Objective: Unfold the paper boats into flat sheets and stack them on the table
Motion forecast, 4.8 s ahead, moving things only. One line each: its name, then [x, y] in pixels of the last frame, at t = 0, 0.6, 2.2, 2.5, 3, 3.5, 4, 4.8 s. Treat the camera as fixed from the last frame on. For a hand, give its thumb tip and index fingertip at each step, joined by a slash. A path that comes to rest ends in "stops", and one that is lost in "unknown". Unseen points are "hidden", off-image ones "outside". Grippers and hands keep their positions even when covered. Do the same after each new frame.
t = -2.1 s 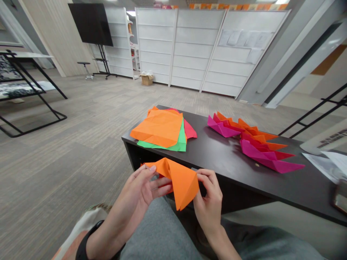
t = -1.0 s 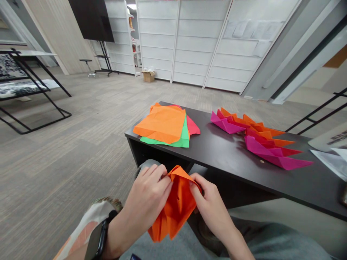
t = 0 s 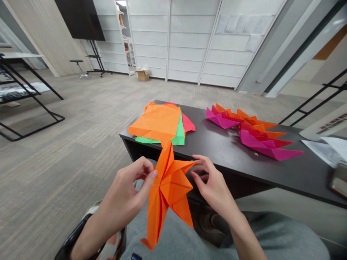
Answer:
orange origami paper: [167, 189] [160, 193] [187, 189] [186, 163] [194, 178] [168, 150] [158, 119] [154, 126]
left hand: [156, 171]/[154, 181] [160, 168]/[153, 174] [156, 159]/[152, 155] [135, 148]/[127, 147] [159, 163]/[155, 146] [138, 141]/[133, 132] [146, 126]/[142, 129] [171, 144]/[167, 133]
right hand: [195, 171]/[190, 162] [176, 203]/[174, 204] [198, 171]/[193, 167] [230, 155]/[227, 157] [212, 162]/[205, 151] [203, 133]/[202, 135] [158, 120]/[162, 114] [152, 114]/[152, 107]

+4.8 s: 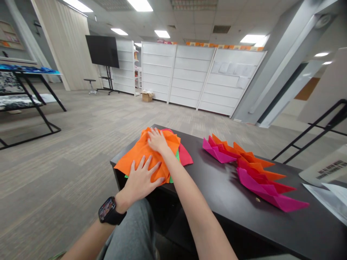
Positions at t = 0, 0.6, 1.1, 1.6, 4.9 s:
magenta origami paper: [218, 152] [218, 152] [218, 152] [213, 155] outside
left hand: [163, 178]/[161, 163] [163, 178]/[161, 163] [158, 177]/[157, 161] [162, 179]/[165, 163] outside/[168, 248]
right hand: [148, 140]/[149, 133] [152, 138]/[153, 132] [196, 135]/[195, 129] [217, 161]/[214, 154] outside/[193, 258]

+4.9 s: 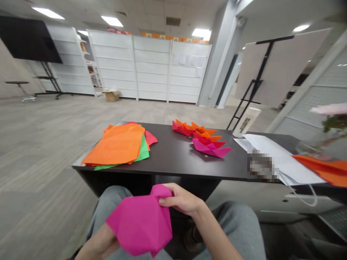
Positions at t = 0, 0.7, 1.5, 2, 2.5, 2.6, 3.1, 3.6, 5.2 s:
magenta origami paper: [142, 222] [150, 209] [151, 217] [153, 214] [146, 197] [154, 192] [150, 185] [149, 191] [154, 182]
left hand: [137, 218]/[139, 205] [142, 201]/[139, 205] [140, 220]/[148, 216] [133, 224]/[133, 228] [120, 192]/[129, 186] [114, 204]/[131, 186] [125, 197]/[126, 182] [127, 191]/[130, 179] [119, 201]/[125, 184]
right hand: [157, 206]/[155, 200] [162, 203]/[161, 192] [154, 197]/[153, 197] [167, 179]/[165, 177] [165, 174]/[162, 169] [165, 172]/[164, 168] [177, 173]/[172, 169] [167, 175]/[167, 167] [172, 177]/[170, 171]

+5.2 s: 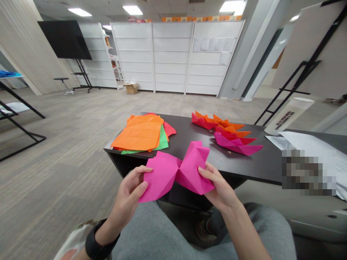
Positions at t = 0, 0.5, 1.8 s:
magenta origami paper: [178, 172] [157, 205] [146, 165]
left hand: [146, 184]/[149, 170] [137, 183]/[136, 191] [112, 155]/[114, 152]
right hand: [197, 169]/[193, 163] [187, 187]/[200, 152] [176, 132]/[176, 124]

